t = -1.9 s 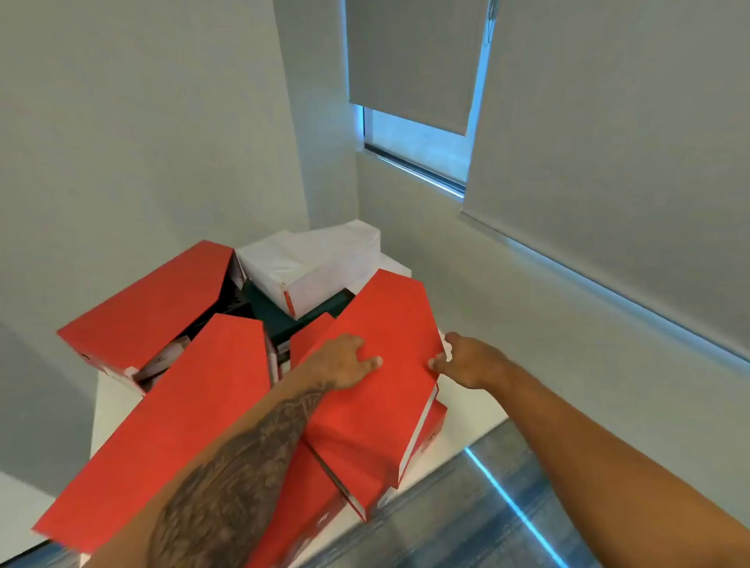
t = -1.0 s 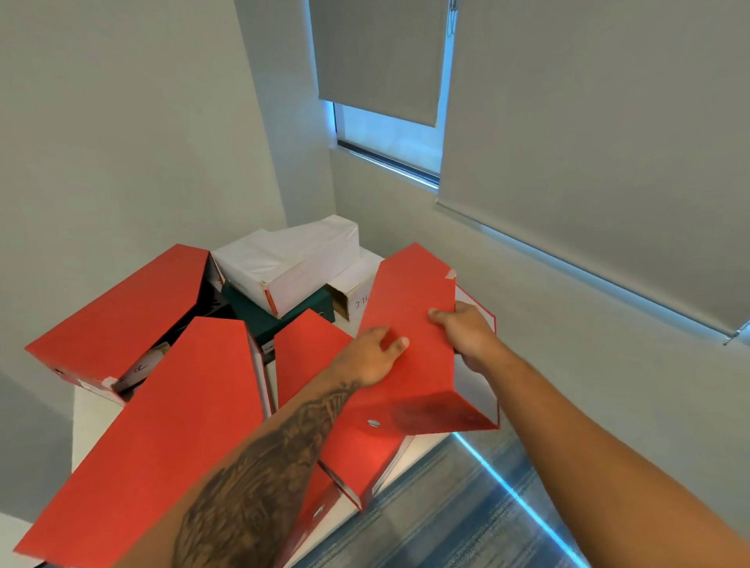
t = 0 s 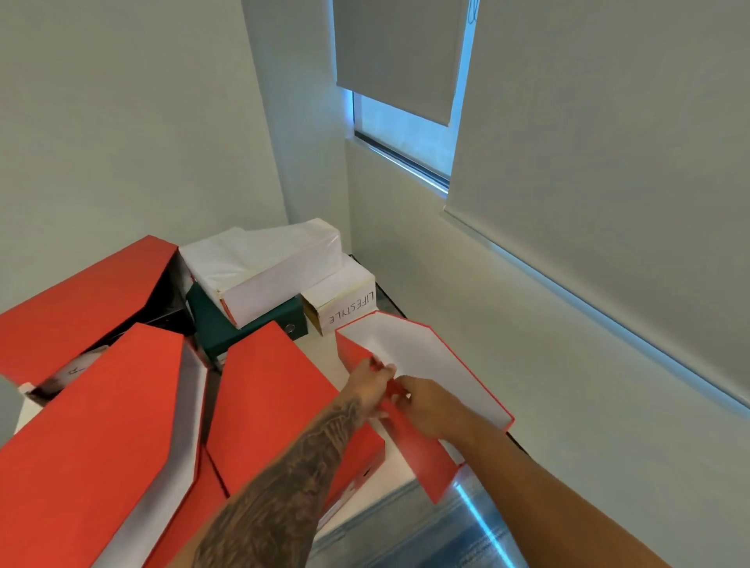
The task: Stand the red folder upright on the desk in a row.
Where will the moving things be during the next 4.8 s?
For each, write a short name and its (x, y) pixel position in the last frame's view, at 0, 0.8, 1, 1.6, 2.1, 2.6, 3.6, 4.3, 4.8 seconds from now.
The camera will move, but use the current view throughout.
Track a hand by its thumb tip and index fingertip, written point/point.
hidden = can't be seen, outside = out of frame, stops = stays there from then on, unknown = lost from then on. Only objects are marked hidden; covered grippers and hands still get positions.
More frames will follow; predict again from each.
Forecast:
red file holder: (422, 384) (411, 376) (407, 375) (411, 372) (427, 378) stops
red file holder: (281, 410) (281, 410) (281, 410) (281, 410) (281, 410) (303, 434) (295, 445) (302, 417) (328, 424)
left hand: (393, 365)/(388, 361) (398, 362)/(384, 346) (396, 358)/(383, 342) (399, 355)/(386, 344) (291, 408)/(273, 404) (302, 477)/(278, 428) (281, 389)/(263, 391) (274, 408)/(271, 404) (225, 378)/(278, 422)
right hand: (397, 398)/(396, 397) (453, 347)/(456, 356) (450, 343)/(453, 351) (450, 343)/(456, 345) (336, 373)/(337, 351) (363, 425)/(372, 437) (324, 447)/(380, 421) (310, 462)/(320, 435) (344, 481)/(342, 463)

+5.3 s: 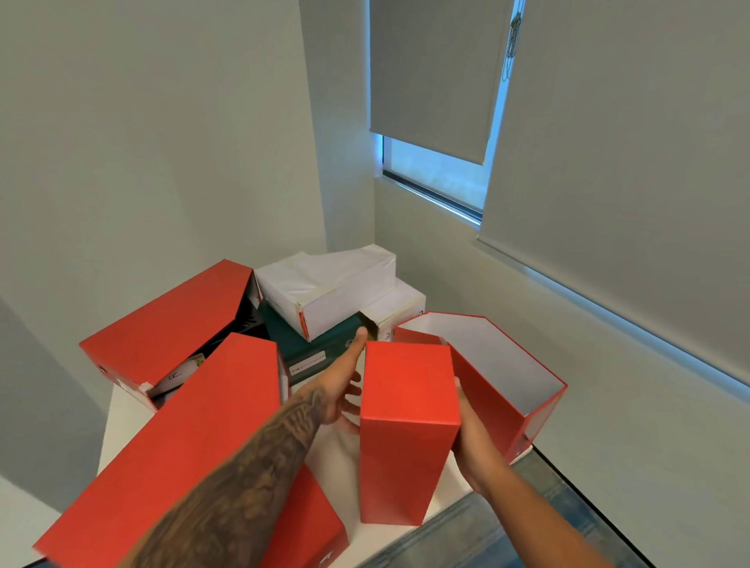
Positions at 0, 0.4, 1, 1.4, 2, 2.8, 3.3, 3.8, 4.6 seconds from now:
red file holder: (492, 377) (492, 377) (492, 377) (492, 377) (492, 377) (492, 377) (492, 377) (482, 364) (495, 369)
red file holder: (407, 427) (408, 431) (389, 475) (376, 479) (413, 361) (435, 401) (428, 412) (441, 406) (453, 394)
left hand: (365, 327)/(375, 378) (371, 369)/(379, 388) (333, 419)/(339, 414) (328, 402)/(342, 412) (396, 360)/(391, 358) (383, 354)/(363, 355) (401, 404)/(401, 396) (405, 385)/(398, 383) (417, 363)/(409, 368)
right hand: (451, 378)/(424, 378) (440, 374)/(421, 397) (427, 411)/(425, 374) (457, 374)/(449, 365) (431, 374)/(454, 369) (464, 357)/(468, 370) (453, 358)/(458, 373) (530, 367)/(528, 364) (536, 363)/(536, 366)

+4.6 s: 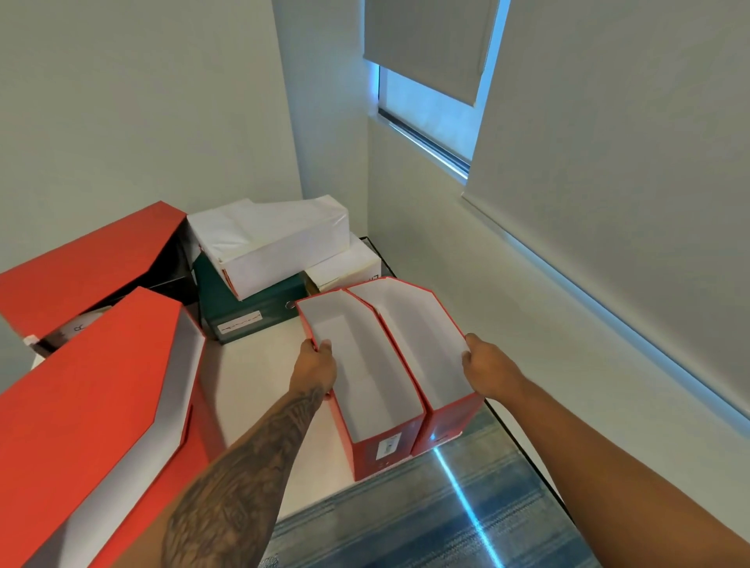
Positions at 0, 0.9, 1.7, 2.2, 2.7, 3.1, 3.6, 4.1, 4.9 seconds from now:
red file holder: (88, 422) (88, 422) (93, 424) (105, 430) (124, 462) (142, 458) (253, 431) (285, 400) (301, 400)
left hand: (328, 339)/(324, 343) (226, 348)/(220, 339) (11, 430)/outside (52, 376)/(68, 370) (36, 359)/(96, 375) (54, 361)/(114, 364) (185, 344)/(208, 359) (230, 354)/(243, 368) (257, 353)/(258, 352)
right hand: (467, 350)/(469, 352) (298, 346)/(303, 333) (84, 428)/(115, 426) (78, 378)/(82, 384) (28, 391)/(53, 383) (112, 386)/(114, 381) (240, 345)/(245, 332) (283, 352)/(287, 335) (305, 361)/(314, 346)

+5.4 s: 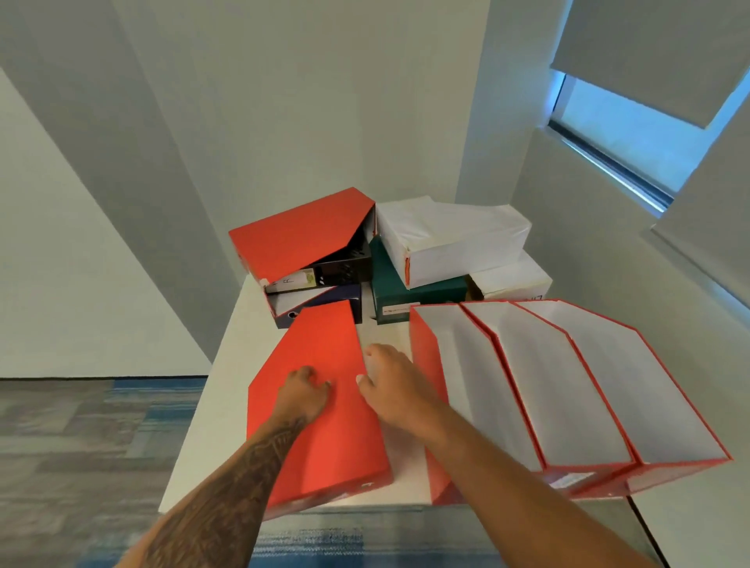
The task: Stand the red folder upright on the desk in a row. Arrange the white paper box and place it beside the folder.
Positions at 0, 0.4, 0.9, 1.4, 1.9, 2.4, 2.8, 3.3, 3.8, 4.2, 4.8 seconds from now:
red file holder: (475, 392) (475, 392) (475, 392) (475, 392) (475, 392) (475, 392) (475, 392) (475, 392) (472, 392) (461, 385) (461, 385)
red file holder: (319, 410) (325, 404) (336, 399) (353, 374) (352, 378) (379, 383) (403, 398) (407, 390) (393, 389) (397, 383) (397, 383)
left hand: (330, 380)/(311, 373) (269, 432)/(264, 438) (253, 376)/(254, 387) (262, 368)/(263, 384) (261, 331)/(268, 356) (311, 352)/(321, 366) (348, 381)/(355, 389) (376, 375)/(378, 383) (375, 380)/(376, 387) (383, 336)/(361, 338) (411, 243)/(395, 253)
right hand: (358, 371)/(364, 345) (348, 428)/(375, 429) (347, 385)/(353, 403) (382, 394)/(373, 399) (340, 359)/(355, 360) (362, 362)/(366, 348) (401, 375)/(413, 355) (504, 388)/(527, 363) (507, 393)/(511, 391) (496, 362)/(509, 345) (449, 263)/(457, 264)

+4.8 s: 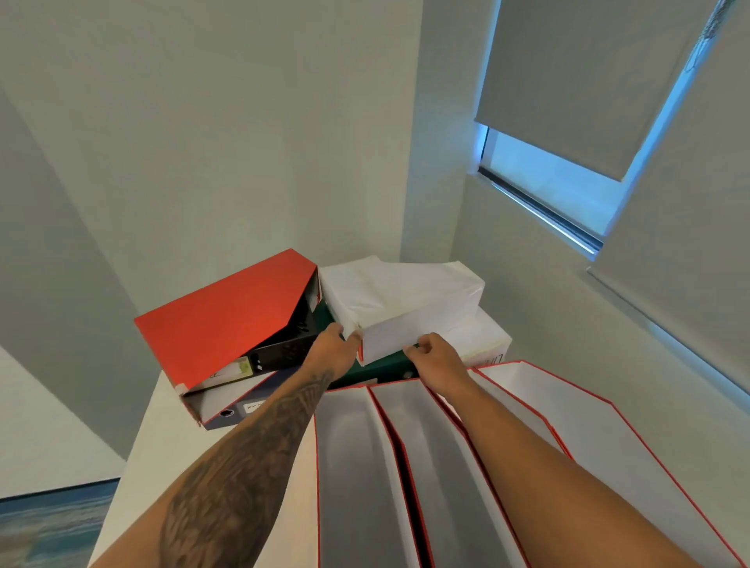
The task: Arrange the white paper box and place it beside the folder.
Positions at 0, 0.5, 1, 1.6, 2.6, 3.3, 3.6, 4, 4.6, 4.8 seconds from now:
white paper-covered box: (398, 302) (399, 301) (399, 300) (426, 284) (447, 314) (432, 301) (412, 304) (310, 382) outside outside
left hand: (362, 325)/(344, 333) (362, 314)/(349, 323) (394, 347)/(374, 330) (392, 319)/(371, 293) (354, 267)/(348, 282) (398, 258)/(399, 279) (386, 276)/(394, 284) (270, 329)/(296, 344) (117, 558)/(162, 534) outside/(182, 559)
right hand: (408, 346)/(415, 343) (386, 313)/(400, 327) (397, 316)/(400, 331) (412, 319)/(441, 297) (449, 317)/(477, 303) (444, 284)/(450, 270) (440, 296)/(439, 267) (357, 349)/(345, 303) (210, 561)/(209, 516) outside/(243, 551)

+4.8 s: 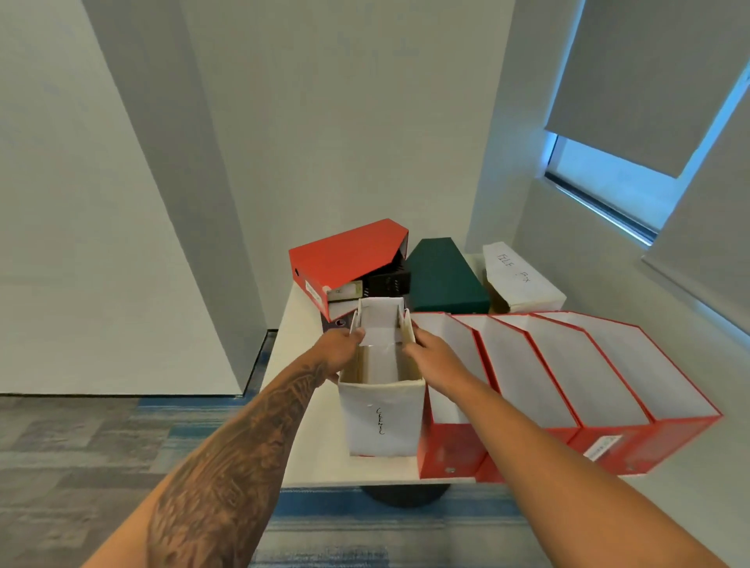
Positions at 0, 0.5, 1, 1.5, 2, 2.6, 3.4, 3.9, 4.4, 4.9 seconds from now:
red file holder: (521, 386) (521, 386) (521, 386) (521, 386) (516, 390) (512, 389) (475, 373) stops
red file holder: (451, 398) (451, 398) (451, 398) (451, 398) (447, 388) (449, 387) (430, 321) stops
white paper-covered box: (382, 375) (396, 406) (392, 406) (358, 356) stops
white cardboard file box with handwriting: (519, 279) (519, 279) (519, 279) (519, 279) (519, 279) (519, 279) (535, 263) (524, 268) (528, 260) (527, 244)
left hand: (362, 324)/(362, 337) (379, 373)/(381, 373) (380, 373)/(385, 374) (428, 371)/(414, 359) (445, 393)/(436, 376) (441, 360)/(431, 349) (521, 290)/(516, 295) (514, 294)/(508, 300) (537, 255)/(539, 270) (518, 256)/(500, 263)
right hand: (404, 342)/(397, 332) (405, 376)/(414, 348) (410, 381)/(419, 348) (482, 361)/(503, 346) (490, 383)/(491, 397) (496, 358)/(502, 351) (553, 291)/(555, 291) (544, 297)/(542, 297) (530, 278)/(541, 282) (563, 252)/(556, 263)

